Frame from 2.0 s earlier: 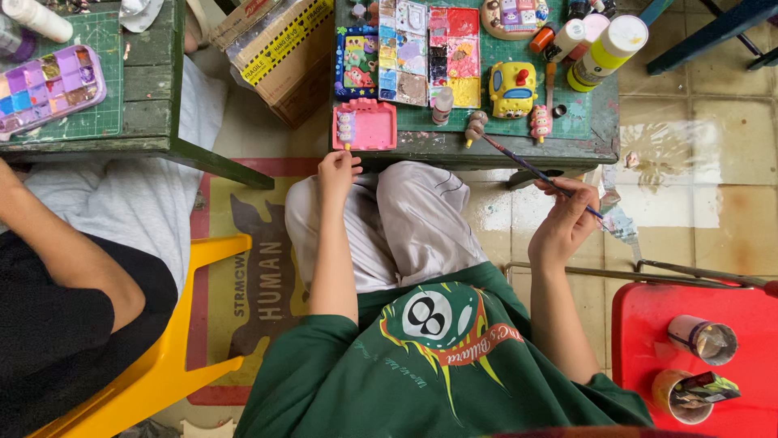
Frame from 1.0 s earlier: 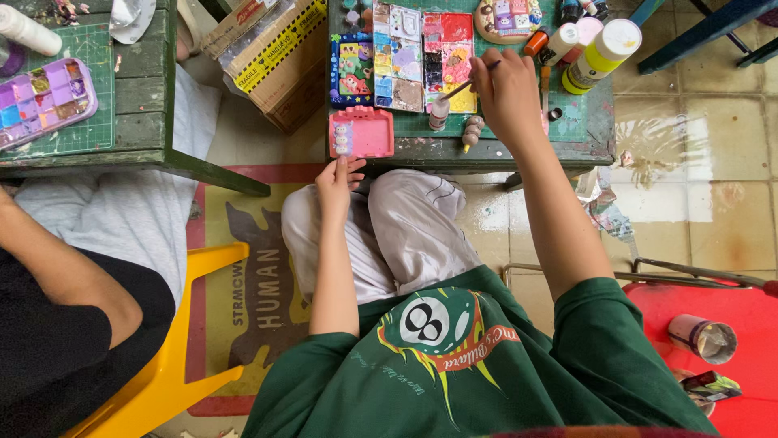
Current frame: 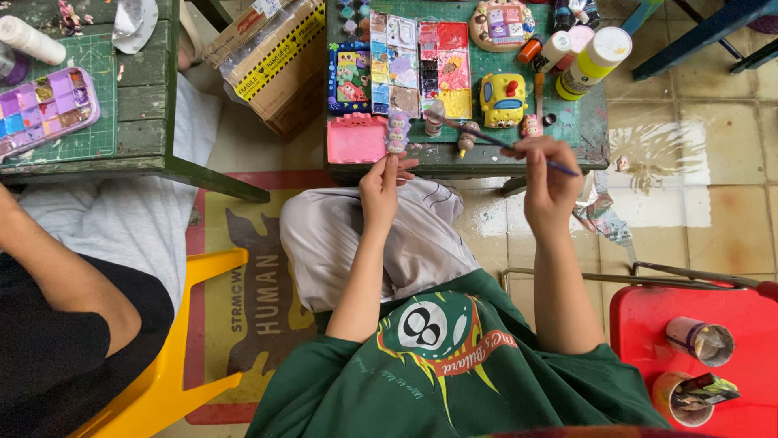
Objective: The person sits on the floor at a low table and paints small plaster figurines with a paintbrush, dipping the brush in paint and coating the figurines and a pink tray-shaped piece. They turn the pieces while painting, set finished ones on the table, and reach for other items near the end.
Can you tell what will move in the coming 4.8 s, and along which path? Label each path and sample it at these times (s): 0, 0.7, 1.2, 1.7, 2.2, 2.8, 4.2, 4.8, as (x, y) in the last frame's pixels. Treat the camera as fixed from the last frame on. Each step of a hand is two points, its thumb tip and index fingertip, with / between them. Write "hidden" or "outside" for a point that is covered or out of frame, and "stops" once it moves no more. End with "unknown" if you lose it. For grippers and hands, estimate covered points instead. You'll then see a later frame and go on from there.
purple plaster figurine on a stick: (397, 131) (419, 137) (420, 136) (420, 130) (413, 129) (410, 127) (420, 125) (434, 125)
blue-handled paintbrush: (504, 145) (473, 159) (471, 173) (460, 190) (476, 190) (497, 176) (504, 171) (513, 171)
left hand: (392, 157)/(404, 153) (412, 162)/(422, 157) (415, 161)/(421, 152) (412, 159)/(418, 155) (408, 157)/(419, 151) (404, 155)/(418, 152) (414, 155)/(427, 147) (428, 152)/(438, 141)
right hand: (536, 148)/(525, 153) (489, 176)/(486, 174) (478, 190)/(479, 184) (464, 202)/(468, 197) (484, 197)/(484, 196) (521, 178)/(508, 179) (538, 199)/(521, 189) (544, 196)/(530, 188)

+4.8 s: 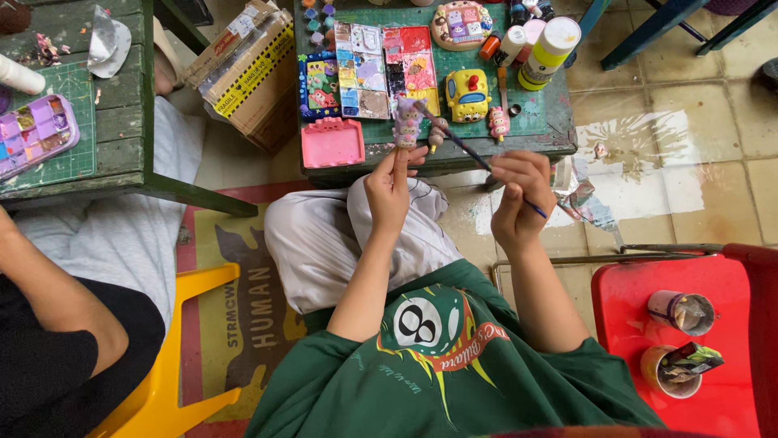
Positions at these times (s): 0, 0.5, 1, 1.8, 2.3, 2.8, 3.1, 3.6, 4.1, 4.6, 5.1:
purple plaster figurine on a stick: (407, 124) (406, 123) (410, 118) (410, 109) (430, 106) (433, 108) (429, 113) (429, 113) (437, 118) stops
blue-handled paintbrush: (480, 159) (486, 171) (481, 169) (513, 173) (542, 166) (552, 167) (549, 169) (502, 178) (539, 168) (493, 157) (465, 176)
left hand: (403, 151)/(413, 140) (404, 150)/(416, 144) (407, 148)/(421, 141) (405, 139)/(425, 141) (421, 138)/(426, 132) (418, 137)/(436, 143) (412, 143)/(426, 154) (416, 143)/(431, 153) (415, 146)/(409, 132) stops
right hand: (511, 180)/(499, 174) (515, 177)/(499, 173) (506, 185)/(495, 180) (551, 200)/(533, 187) (585, 195)/(563, 183) (599, 193)/(577, 184) (601, 194)/(574, 185) (527, 195)/(516, 185) (573, 181)/(555, 177) (492, 167)/(497, 164) (461, 190)/(467, 181)

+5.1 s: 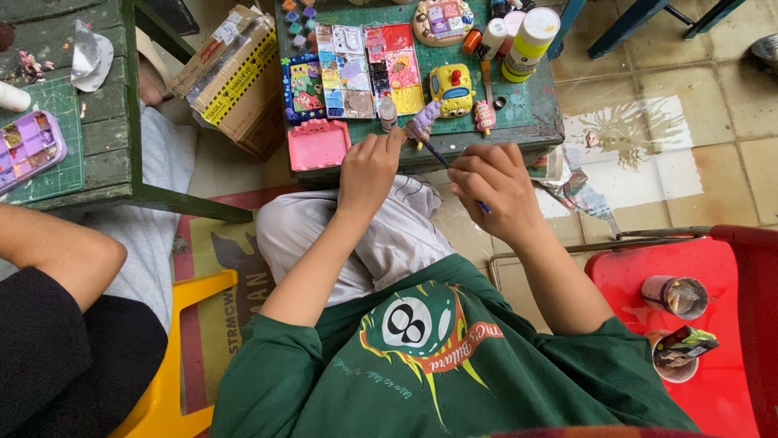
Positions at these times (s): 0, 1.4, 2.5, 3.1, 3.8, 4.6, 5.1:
purple plaster figurine on a stick: (422, 120) (421, 127) (409, 114) (406, 113) (410, 116) (420, 127) (415, 128)
blue-handled paintbrush: (452, 172) (516, 131) (491, 178) (489, 175) (495, 153) (509, 146) (508, 136)
left hand: (398, 145)/(395, 132) (406, 151)/(415, 148) (404, 145)/(420, 150) (400, 143)/(417, 147) (406, 148)/(420, 145) (410, 162)/(425, 166) (405, 163)/(422, 166)
right hand: (449, 186)/(454, 176) (554, 124)/(529, 130) (523, 187)/(501, 182) (516, 190)/(499, 184) (552, 155)/(524, 158) (570, 149)/(544, 150) (567, 142)/(542, 143)

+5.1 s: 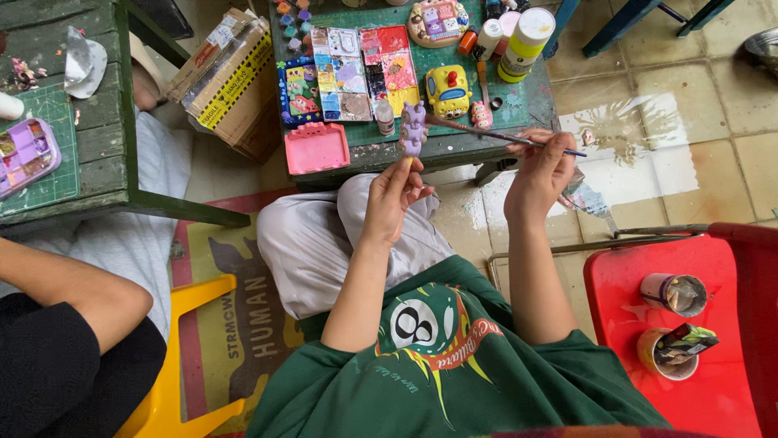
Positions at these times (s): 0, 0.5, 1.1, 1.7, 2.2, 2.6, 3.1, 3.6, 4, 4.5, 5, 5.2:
blue-handled paintbrush: (506, 136) (517, 134) (512, 163) (493, 156) (489, 153) (463, 166) (496, 158) (500, 150) (483, 165) (479, 178) (476, 187) (498, 184)
left hand: (403, 164)/(420, 167) (404, 161)/(418, 162) (402, 157)/(415, 156) (407, 157)/(415, 152) (408, 159)/(414, 150) (406, 158)/(411, 151) (407, 158)/(414, 152) (404, 160)/(413, 153) (403, 157)/(415, 153) (402, 155)/(416, 154) stops
right hand: (565, 141)/(539, 143) (570, 151)/(545, 146) (545, 182)/(529, 175) (517, 165)/(503, 164) (516, 164)/(502, 161) (478, 171)/(473, 173) (523, 168)/(512, 164) (527, 163)/(513, 160) (503, 175)/(493, 173) (505, 194)/(491, 188) (501, 202)/(489, 195) (538, 202)/(514, 194)

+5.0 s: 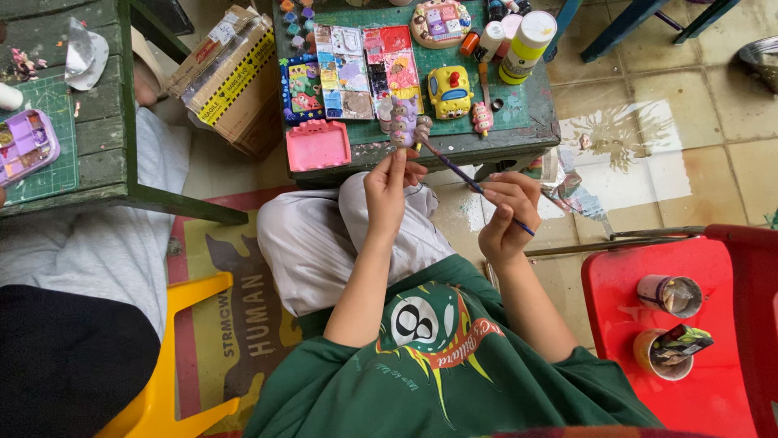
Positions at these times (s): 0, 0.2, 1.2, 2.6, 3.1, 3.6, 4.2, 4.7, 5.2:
purple plaster figurine on a stick: (404, 124) (406, 124) (381, 127) (367, 150) stops
blue-handled paintbrush: (477, 186) (498, 184) (469, 162) (448, 172) (444, 160) (466, 156) (464, 148) (464, 133) (470, 160)
left hand: (400, 153)/(417, 156) (398, 155)/(414, 159) (375, 165)/(373, 169) (380, 180)/(372, 188) stops
right hand: (502, 201)/(490, 195) (538, 202)/(514, 194) (515, 181)/(494, 176) (468, 172)/(453, 172) (476, 170)/(461, 169) (513, 145)/(490, 152) (514, 138)/(492, 143) (516, 124)/(497, 126) (507, 159)/(484, 162)

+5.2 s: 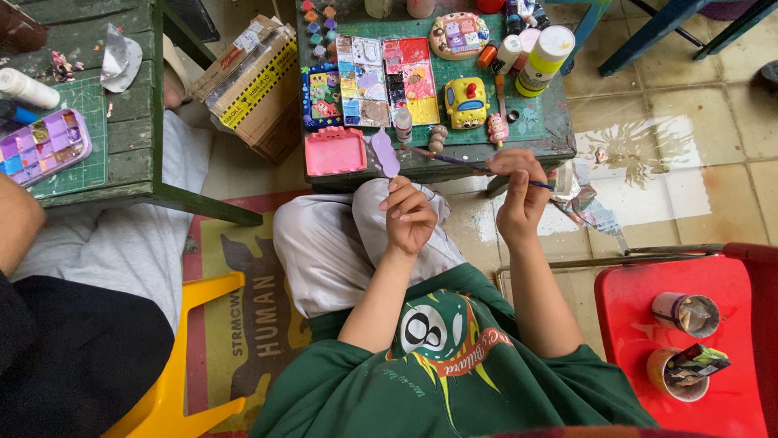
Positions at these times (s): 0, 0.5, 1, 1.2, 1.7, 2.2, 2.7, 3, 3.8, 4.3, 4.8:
purple plaster figurine on a stick: (385, 153) (401, 140) (398, 148) (397, 154) (403, 162) (420, 163) (515, 152) (519, 136) (380, 161) (391, 154) (393, 152)
blue-handled paintbrush: (484, 169) (514, 161) (548, 158) (547, 152) (490, 164) (517, 172) (577, 165) (577, 167) (411, 81) (417, 78) (428, 73)
left hand: (393, 184)/(387, 192) (399, 168)/(412, 170) (395, 174)/(408, 176) (396, 178)/(409, 178) (402, 184)/(416, 186) (415, 184)/(427, 188) (511, 168)/(519, 176) (517, 152)/(526, 159) (382, 177)/(395, 180) (394, 166)/(407, 169) (397, 163)/(408, 167)
right hand: (521, 169)/(497, 172) (559, 172)/(538, 170) (580, 176)/(568, 171) (565, 182)/(562, 174) (505, 210)/(502, 196) (516, 205)/(504, 210) (566, 200)/(553, 211) (567, 202)/(553, 212) (402, 140)/(419, 120) (414, 139)/(432, 121) (418, 134)/(441, 121)

